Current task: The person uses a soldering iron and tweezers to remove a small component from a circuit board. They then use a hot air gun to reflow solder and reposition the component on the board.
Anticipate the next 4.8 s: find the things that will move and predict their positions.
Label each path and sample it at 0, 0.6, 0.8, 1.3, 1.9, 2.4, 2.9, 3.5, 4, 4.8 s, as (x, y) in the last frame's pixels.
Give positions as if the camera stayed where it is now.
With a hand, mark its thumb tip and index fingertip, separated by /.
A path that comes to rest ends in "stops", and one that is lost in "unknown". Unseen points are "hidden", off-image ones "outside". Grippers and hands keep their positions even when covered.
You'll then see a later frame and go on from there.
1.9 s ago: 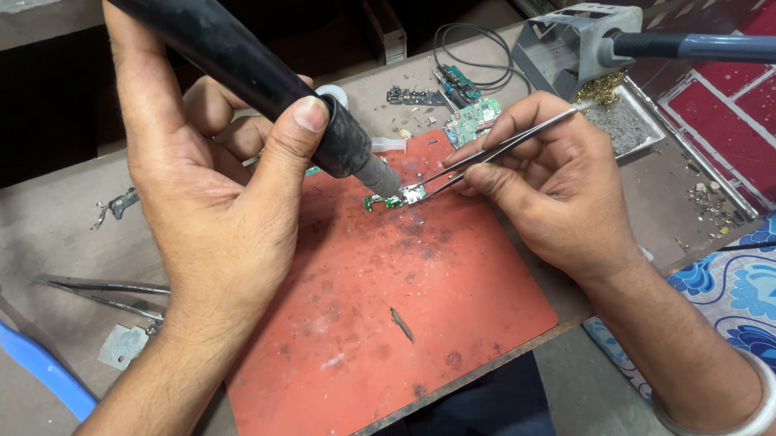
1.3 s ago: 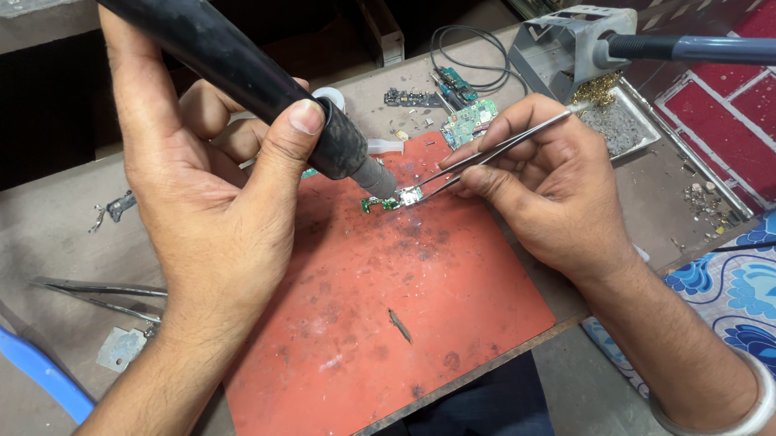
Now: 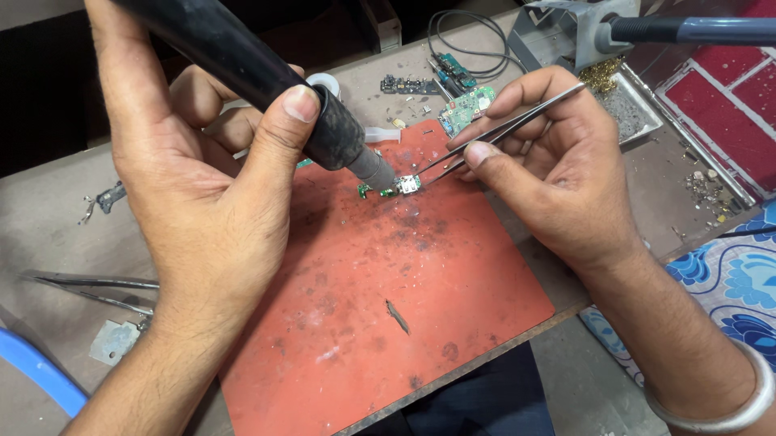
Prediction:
black hot air gun: (252, 73) (234, 63) (231, 65) (256, 76) (255, 81) (251, 71) (251, 75) (250, 78) (256, 78) (257, 82)
right hand: (478, 152)/(498, 111) (477, 156)/(493, 115) (477, 157)/(495, 117) (485, 155)/(507, 115) (481, 155)/(503, 115) (479, 157)/(499, 117) (477, 158)/(496, 119) (478, 154)/(500, 124) stops

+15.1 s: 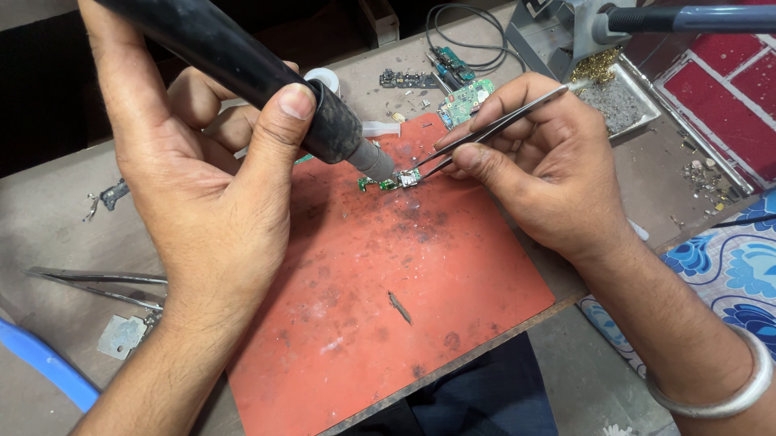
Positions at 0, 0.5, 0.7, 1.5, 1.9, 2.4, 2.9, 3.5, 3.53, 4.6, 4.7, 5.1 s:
metal tweezers: (490, 130) (490, 130) (499, 125) (501, 127) (502, 125) (502, 124) (501, 124) (501, 120) (501, 121) (496, 124) (500, 118) (506, 115)
left hand: (300, 98)/outside (303, 90)/outside (299, 97)/outside (300, 94)/outside (297, 100)/outside (300, 89)/outside (299, 94)/outside (298, 91)/outside (297, 94)/(102, 2) (292, 106)/(101, 16) (298, 102)/(101, 4) (309, 113)/(116, 18)
right hand: (466, 149)/(482, 122) (465, 152)/(482, 123) (478, 136)/(497, 111) (475, 138)/(491, 120) (476, 137)/(493, 118) (474, 138)/(493, 118) (473, 136)/(493, 120) (476, 134)/(496, 114) (475, 135)/(496, 115) (473, 139)/(494, 113) (477, 134)/(500, 109) (487, 124)/(511, 93)

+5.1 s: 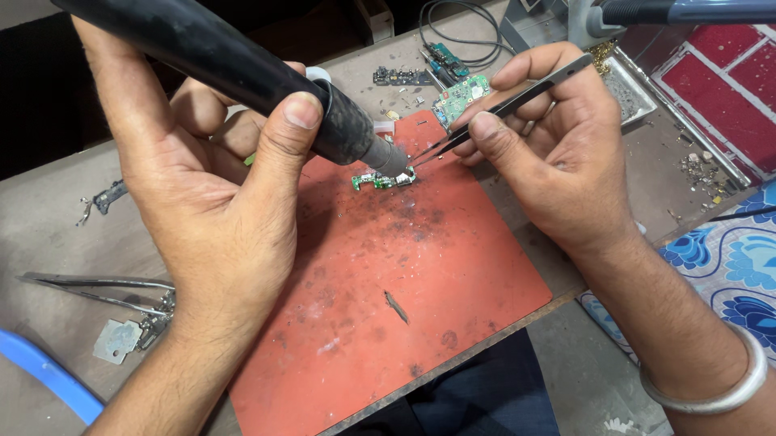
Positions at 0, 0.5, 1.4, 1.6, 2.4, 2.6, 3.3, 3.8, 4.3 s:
black hot air gun: (240, 70) (231, 67) (227, 66) (228, 68) (222, 66) (222, 69) (227, 67) stops
left hand: (298, 111)/(96, 14) (291, 111)/(87, 18) (287, 104)/(85, 2) (293, 94)/outside (275, 116)/(92, 29) (278, 106)/outside (282, 103)/(89, 7) (288, 96)/outside (289, 91)/outside
right hand: (481, 120)/(505, 88) (477, 124)/(501, 86) (475, 129)/(499, 79) (475, 130)/(498, 80) (474, 128)/(499, 77) (474, 130)/(496, 80) (469, 135)/(493, 88) (469, 138)/(490, 94) (468, 140)/(489, 97)

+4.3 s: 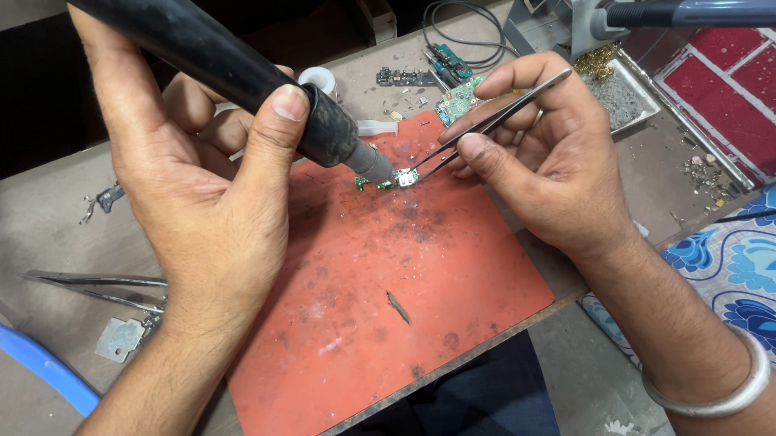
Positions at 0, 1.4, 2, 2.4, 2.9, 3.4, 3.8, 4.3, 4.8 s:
left hand: (291, 93)/outside (288, 102)/(93, 4) (293, 96)/outside (295, 96)/outside (292, 102)/outside (293, 98)/outside (290, 105)/(96, 7) (294, 101)/outside (294, 99)/outside
right hand: (470, 142)/(491, 99) (469, 144)/(482, 112) (462, 150)/(478, 118) stops

